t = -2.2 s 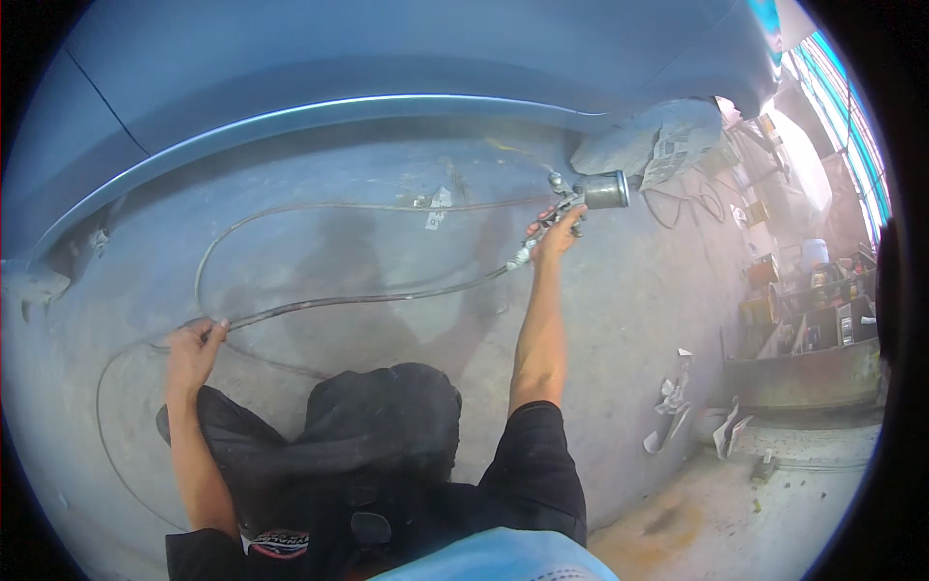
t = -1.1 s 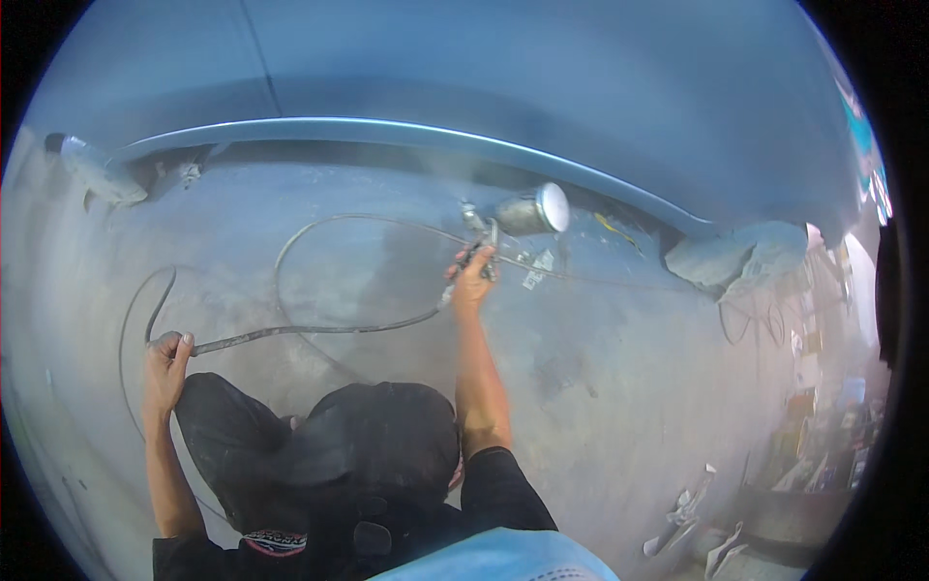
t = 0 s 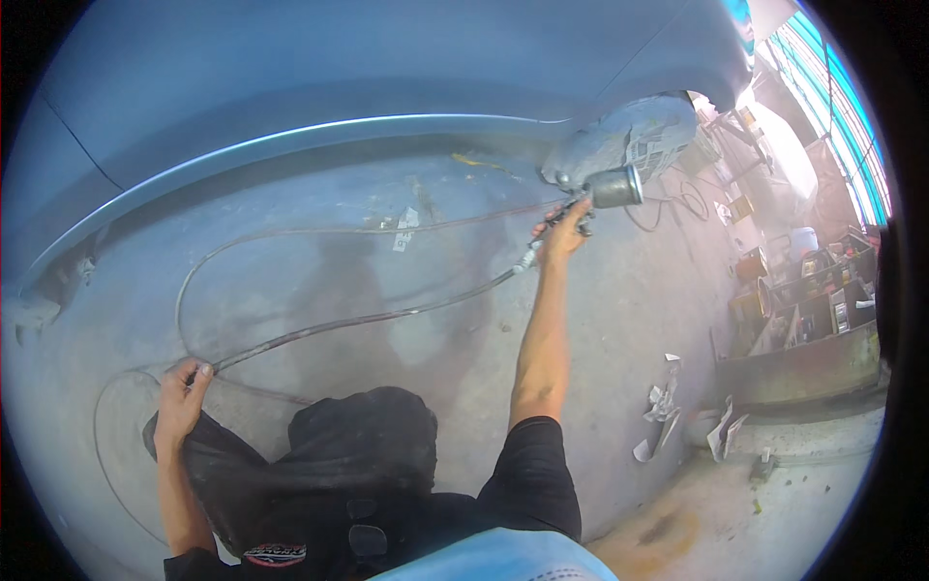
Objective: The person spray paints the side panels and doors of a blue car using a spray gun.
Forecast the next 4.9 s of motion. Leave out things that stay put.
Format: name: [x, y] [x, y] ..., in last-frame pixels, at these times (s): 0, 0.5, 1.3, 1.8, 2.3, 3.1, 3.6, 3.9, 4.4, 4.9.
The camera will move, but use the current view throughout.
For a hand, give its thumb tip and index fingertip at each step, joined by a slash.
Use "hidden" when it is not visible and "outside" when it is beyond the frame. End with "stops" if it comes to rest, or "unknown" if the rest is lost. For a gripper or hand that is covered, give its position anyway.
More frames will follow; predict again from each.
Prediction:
metal spray gun with paint cup: [591, 195] [577, 202] [205, 188] [397, 149] [614, 170] [504, 118] [161, 147] [195, 119] [574, 118] [675, 161]
long black air hose: [334, 325] [319, 324] [213, 378] [264, 352] [362, 316] [309, 353] [235, 391] [242, 386] [336, 333] [408, 299]
left hand: [205, 368]/[205, 378] [205, 345]/[208, 362] [178, 375]/[178, 391] [200, 353]/[198, 370] [253, 338]/[252, 352] [248, 352]/[241, 360] [236, 371]/[229, 383] [235, 369]/[230, 380] [250, 351]/[246, 365] [285, 335]/[290, 356]
right hand: [588, 199]/[560, 209] [566, 215]/[547, 224] [205, 236]/[221, 242] [384, 176]/[378, 194] [612, 175]/[590, 188] [500, 142]/[484, 170] [154, 176]/[180, 197] [181, 151]/[208, 173] [572, 128]/[546, 148] [676, 153]/[653, 166]

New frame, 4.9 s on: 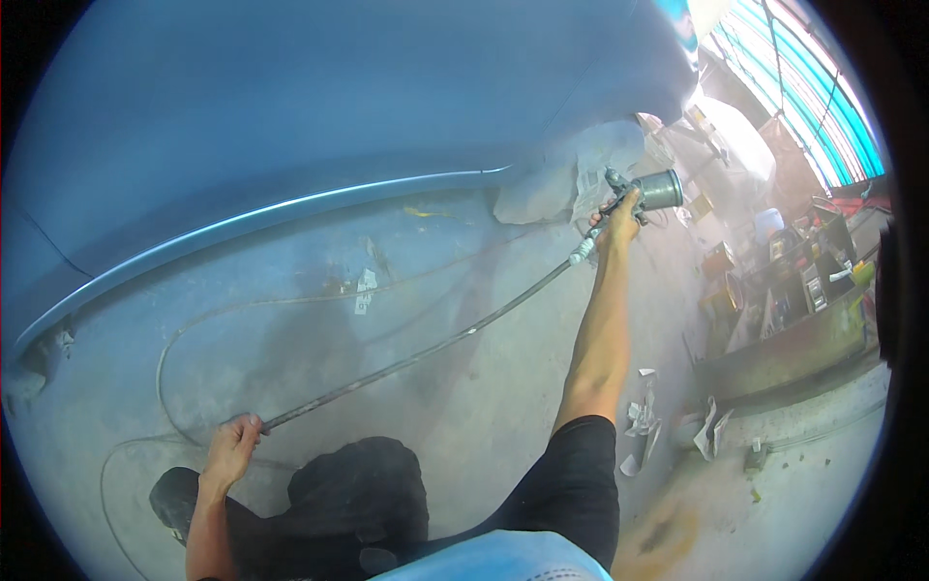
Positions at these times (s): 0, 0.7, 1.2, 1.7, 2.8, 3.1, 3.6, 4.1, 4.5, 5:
metal spray gun with paint cup: [636, 193] [484, 135] [52, 197] [301, 85] [653, 164] [645, 159] [396, 112] [26, 234] [264, 83] [623, 94]
long black air hose: [377, 375] [280, 444] [205, 494] [238, 461] [445, 342] [417, 400] [138, 524] [83, 531] [116, 537] [334, 462]
left hand: [254, 418]/[262, 436] [228, 449]/[229, 456] [234, 475]/[232, 478] [231, 459]/[232, 466] [229, 496]/[240, 508] [202, 544]/[211, 560] outside unknown
right hand: [637, 185]/[613, 200] [480, 163]/[451, 196] [46, 240]/[91, 256] [291, 117]/[296, 167] [648, 158]/[629, 178] [633, 172]/[612, 193] [326, 174]/[344, 218] [10, 306]/[22, 303] [194, 158]/[199, 200] [620, 108]/[595, 140]

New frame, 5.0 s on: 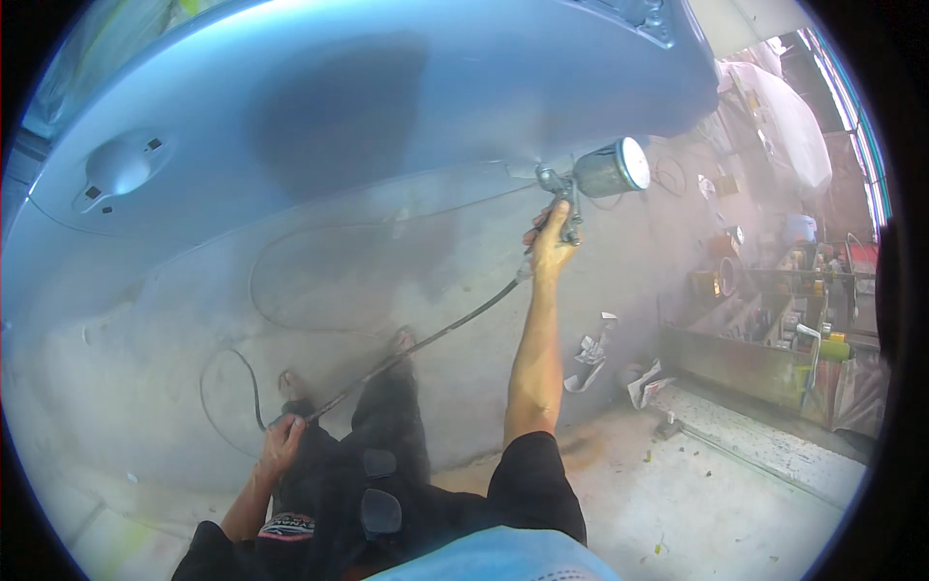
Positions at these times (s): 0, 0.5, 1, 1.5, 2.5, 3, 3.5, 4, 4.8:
metal spray gun with paint cup: [578, 183] [674, 212] [471, 204] [203, 241] [556, 174] [685, 164] [613, 168] [240, 218] [215, 211]
long black air hose: [392, 360] [433, 340] [307, 408] [243, 432] [340, 385] [410, 338] [339, 387] [227, 423] [231, 417]
left hand: [300, 420]/[302, 425] [316, 411]/[319, 416] [248, 428]/[257, 437] [218, 440]/[234, 449] [244, 396]/[259, 407] [267, 378]/[276, 393] [241, 391]/[252, 406] [202, 411]/[219, 421] [203, 410]/[218, 420]
right hand: [564, 202]/[545, 212] [658, 210]/[637, 217] [436, 240]/[433, 249] [192, 279]/[210, 283] [539, 191]/[512, 208] [674, 154]/[652, 170] [592, 179]/[566, 206] [222, 262]/[253, 280] [206, 261]/[232, 281]

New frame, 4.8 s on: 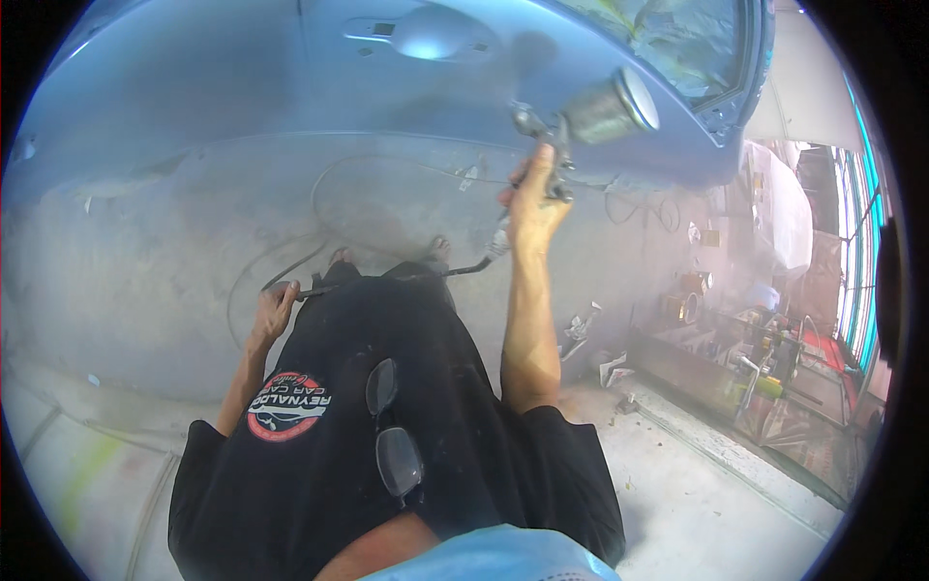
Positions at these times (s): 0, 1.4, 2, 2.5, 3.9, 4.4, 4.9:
metal spray gun with paint cup: [568, 128] [696, 178] [602, 117] [439, 37] [724, 158] [601, 27] outside
long black air hose: [392, 279] [500, 249] [408, 306] [388, 280] [536, 245] [436, 256] [364, 243]
left hand: [295, 283]/[296, 301] [358, 246]/[354, 265] [322, 300]/[325, 317] [313, 300]/[316, 315] [394, 233]/[391, 253] [321, 255]/[328, 271] [299, 286]/[308, 298]
right hand: [547, 148]/[523, 165] [694, 184]/[674, 192] [603, 131]/[571, 150] [435, 48]/[412, 82] [723, 156]/[708, 165] [606, 30]/[593, 51] outside

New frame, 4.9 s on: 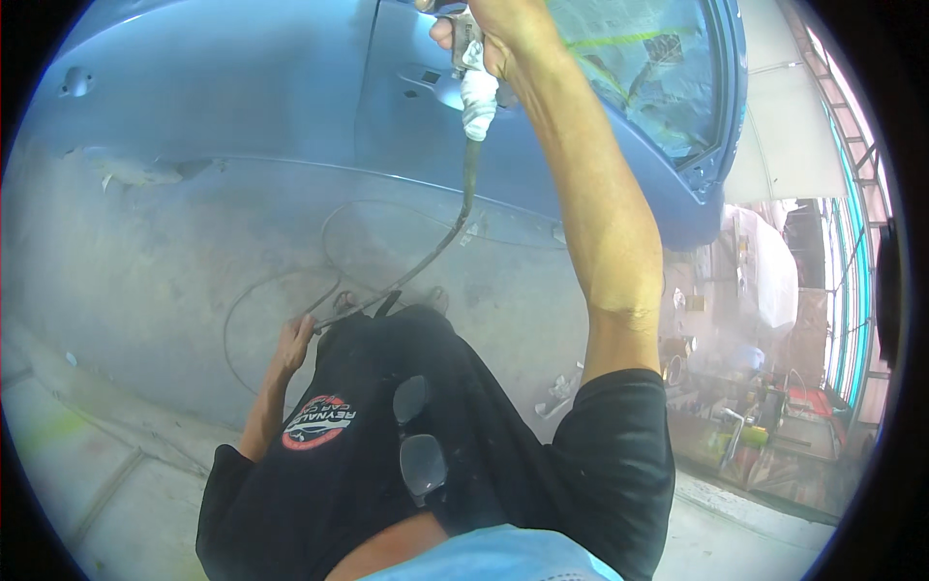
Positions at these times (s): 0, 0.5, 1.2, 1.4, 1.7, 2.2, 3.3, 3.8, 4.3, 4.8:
metal spray gun with paint cup: [464, 22] [681, 154] [724, 249] [727, 241] [736, 219] [750, 249] [742, 248] [752, 226] [751, 222] [744, 262]
long black air hose: [406, 277] [511, 312] [572, 294] [588, 295] [602, 295] [627, 301] [672, 303] [672, 311] [676, 319] [670, 322]
left hand: [310, 316]/[315, 331] [351, 300]/[351, 319] [439, 295]/[431, 311] [445, 291]/[436, 313] [452, 289]/[439, 311] [489, 275]/[484, 302] [585, 310]/[582, 329] [574, 321]/[571, 340] [577, 337]/[571, 354] [603, 334]/[596, 347]
right hand: outside [679, 150]/[665, 161] [723, 235]/[712, 239] [727, 231]/[715, 233] [737, 226]/[721, 221] [750, 249]/[736, 251] [744, 246]/[735, 251] [754, 224]/[744, 226] [755, 223]/[742, 225] [742, 260]/[736, 262]

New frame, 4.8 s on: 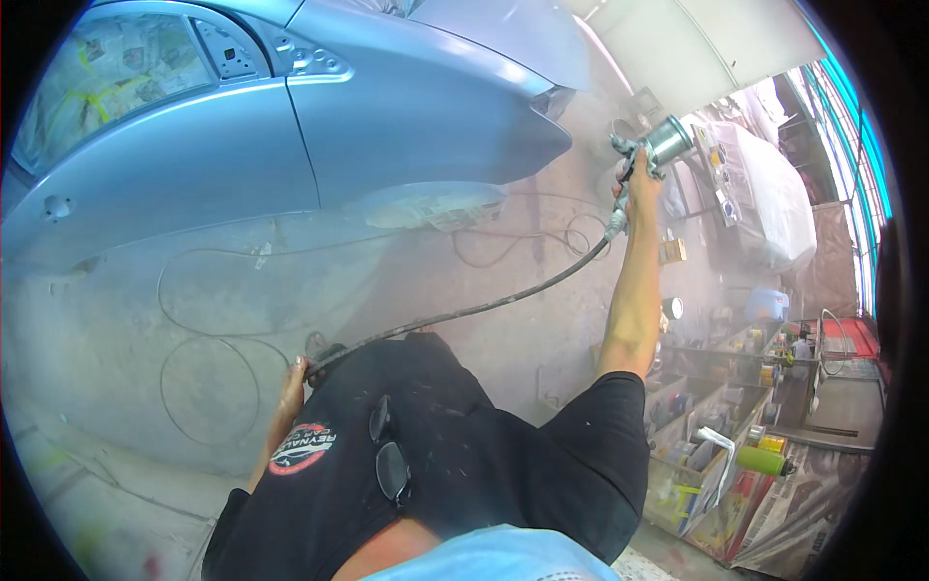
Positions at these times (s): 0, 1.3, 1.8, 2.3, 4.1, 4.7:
metal spray gun with paint cup: [646, 151] [596, 162] [629, 185] [610, 209] [335, 228] [585, 229]
long black air hose: [436, 318] [426, 345] [484, 317] [484, 307] [348, 343] [426, 332]
left hand: [298, 356]/[320, 374] [299, 382]/[312, 404] [342, 367]/[349, 391] [359, 348]/[354, 366] [291, 389]/[302, 404] [321, 389]/[323, 406]
right hand: [639, 148]/[631, 157] [591, 176]/[576, 188] [634, 188]/[613, 199] [594, 217]/[586, 221] [341, 261]/[357, 244] [573, 242]/[557, 247]

